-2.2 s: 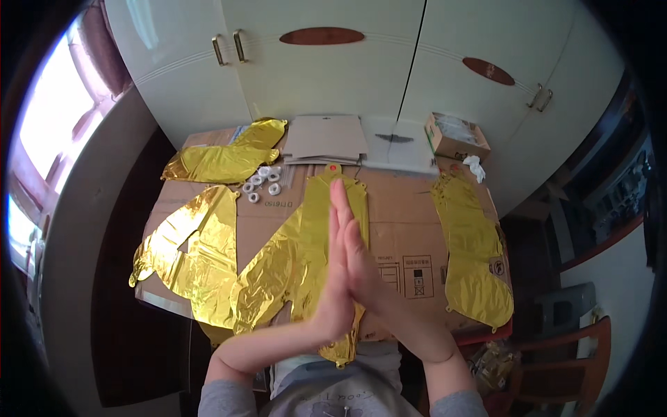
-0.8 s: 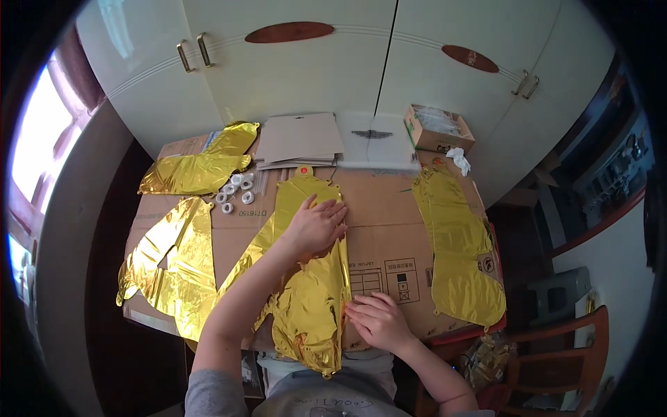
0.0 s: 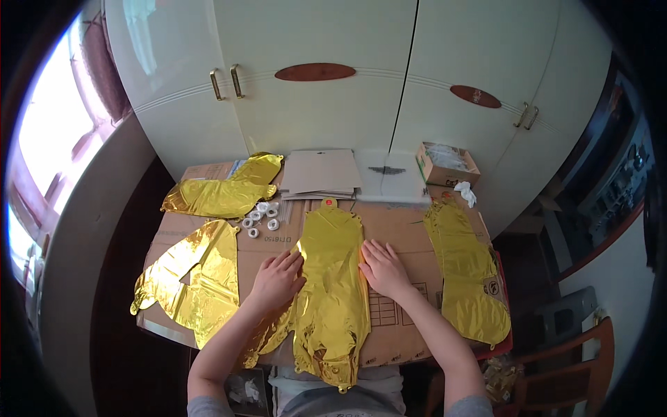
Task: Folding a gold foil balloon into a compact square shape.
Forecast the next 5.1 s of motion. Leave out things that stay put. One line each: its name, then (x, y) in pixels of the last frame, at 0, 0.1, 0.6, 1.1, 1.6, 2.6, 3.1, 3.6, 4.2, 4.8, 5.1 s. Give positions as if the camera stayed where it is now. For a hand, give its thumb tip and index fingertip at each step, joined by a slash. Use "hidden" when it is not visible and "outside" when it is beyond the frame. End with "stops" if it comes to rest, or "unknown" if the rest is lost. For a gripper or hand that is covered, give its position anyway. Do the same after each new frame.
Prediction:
gold foil balloon with red valve stickers: (330, 284) (331, 284) (337, 286) (336, 285) (336, 286) (322, 284) (337, 286) (345, 285) (352, 289) stops
left hand: (303, 279)/(300, 256) (305, 280)/(301, 257) (318, 284)/(312, 258) (319, 284)/(313, 258) (322, 284)/(316, 259) (276, 316)/(258, 290) (284, 317)/(267, 311) (329, 319)/(321, 324) (365, 327)/(357, 323) (331, 289)/(328, 255) (330, 302)/(326, 254)
right hand: (362, 265)/(365, 245) (363, 265)/(366, 246) (369, 260)/(370, 245) (357, 218)/(358, 212) (353, 223)/(354, 215) (328, 329)/(315, 318) (345, 331)/(330, 320) (350, 309)/(345, 297) (353, 298)/(356, 284) (358, 297)/(354, 294) (358, 297)/(354, 295)

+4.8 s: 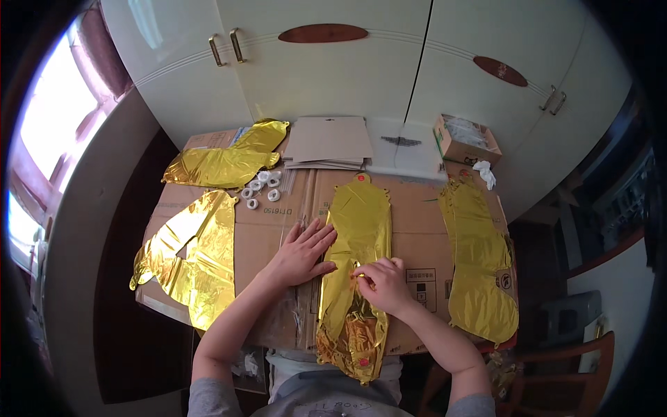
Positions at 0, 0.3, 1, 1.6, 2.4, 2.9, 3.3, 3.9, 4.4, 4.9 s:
left hand: (334, 267)/(333, 230) (332, 281)/(331, 228) unknown
right hand: (362, 278)/(358, 274) (362, 278)/(358, 275) (362, 279)/(358, 277) (362, 280)/(358, 278) (362, 279)/(358, 278) (365, 279)/(359, 275) (335, 304)/(324, 291) (330, 331)/(314, 320) stops

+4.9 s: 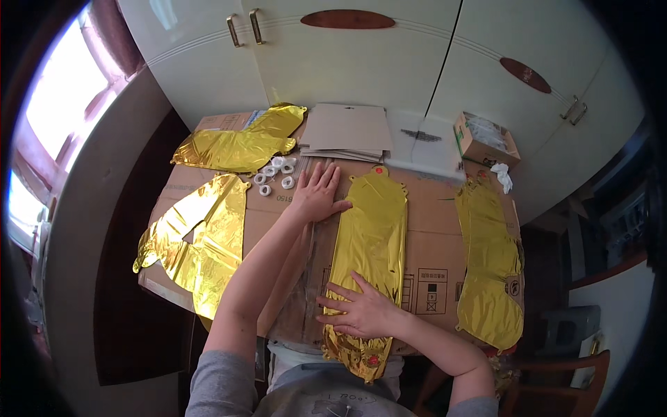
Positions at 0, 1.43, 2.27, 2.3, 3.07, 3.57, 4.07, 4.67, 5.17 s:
gold foil balloon with red valve stickers: (367, 266) (369, 271) (367, 278) stops
left hand: (350, 205)/(335, 167) (345, 296)/(362, 267) (347, 311)/(363, 275) stops
right hand: (336, 330)/(319, 317) (384, 364)/(375, 368) (378, 371)/(374, 372) (378, 372)/(374, 373) (377, 374)/(375, 373) (377, 375)/(375, 375) (374, 378)/(369, 374) (399, 370)/(405, 365) (352, 322)/(351, 299)

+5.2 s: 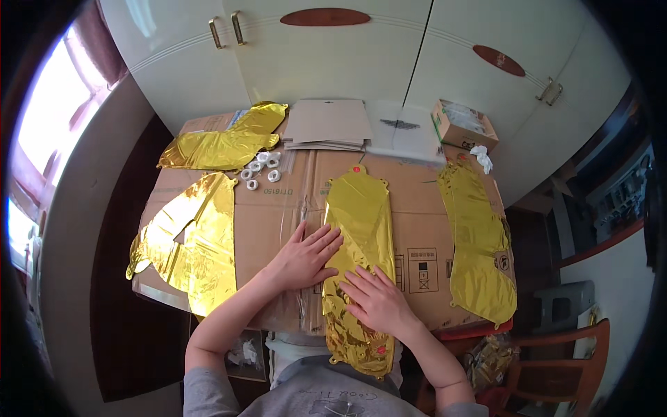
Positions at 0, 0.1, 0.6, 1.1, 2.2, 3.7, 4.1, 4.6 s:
left hand: (336, 273)/(340, 235) (335, 271)/(338, 232) (337, 261)/(327, 209) (332, 266)/(321, 201) (327, 303)/(343, 236) (346, 340)/(365, 296) (345, 340)/(362, 291) (347, 339)/(361, 288)
right hand: (348, 307)/(345, 285) (346, 307)/(343, 285) (345, 309)/(340, 285) (404, 282)/(399, 271) (381, 312)/(379, 289) (399, 327)/(392, 320) (381, 334)/(365, 321) (393, 318)/(381, 312)

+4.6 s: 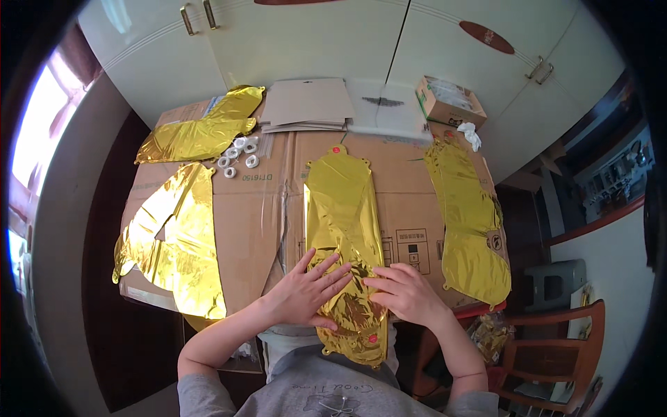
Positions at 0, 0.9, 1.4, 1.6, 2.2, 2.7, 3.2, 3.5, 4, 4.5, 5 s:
left hand: (338, 328)/(349, 274) (330, 328)/(322, 275) (342, 340)/(347, 288) (341, 345)/(342, 289) (331, 320)/(342, 281) (338, 336)/(358, 297) (336, 336)/(359, 301) (335, 337)/(358, 302) (337, 320)/(342, 265) (320, 261)/(310, 199) (308, 269)/(307, 192)
right hand: (384, 304)/(371, 298) (367, 267)/(372, 266) (362, 269)/(368, 268) (372, 279)/(370, 275) (390, 316)/(376, 305) (378, 277)/(370, 266) (378, 276)/(369, 264) (375, 278)/(367, 265) (369, 298)/(361, 285) (369, 299)/(360, 286) (356, 300)/(350, 284)

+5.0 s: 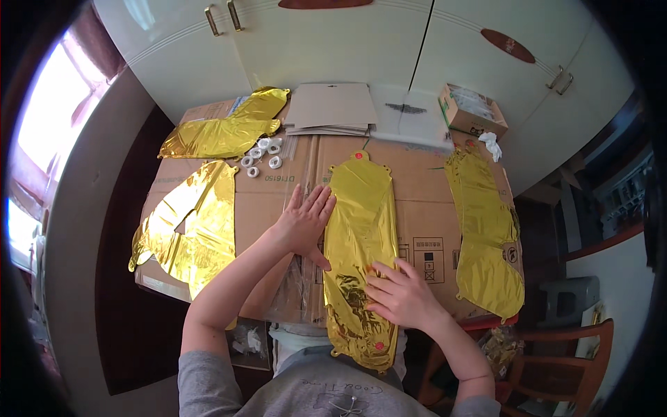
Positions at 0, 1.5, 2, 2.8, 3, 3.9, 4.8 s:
gold foil balloon with red valve stickers: (361, 255) (362, 253) (363, 252) (360, 289) stops
grey cardboard backing sheet: (330, 105) (333, 104) (336, 104) (375, 234) (364, 231) (358, 235) (360, 236)
left hand: (326, 270)/(329, 194) (317, 141)/(315, 127) (303, 126)/(308, 123) (316, 253)/(313, 225) (322, 236)/(308, 191) (324, 248)/(321, 219) (351, 266)/(371, 249)
right hand: (371, 304)/(366, 287) (347, 311)/(324, 299) (379, 308)/(362, 295) (415, 233)/(427, 199) (402, 234)/(419, 201) (397, 244)/(402, 223) (387, 255)/(387, 232)

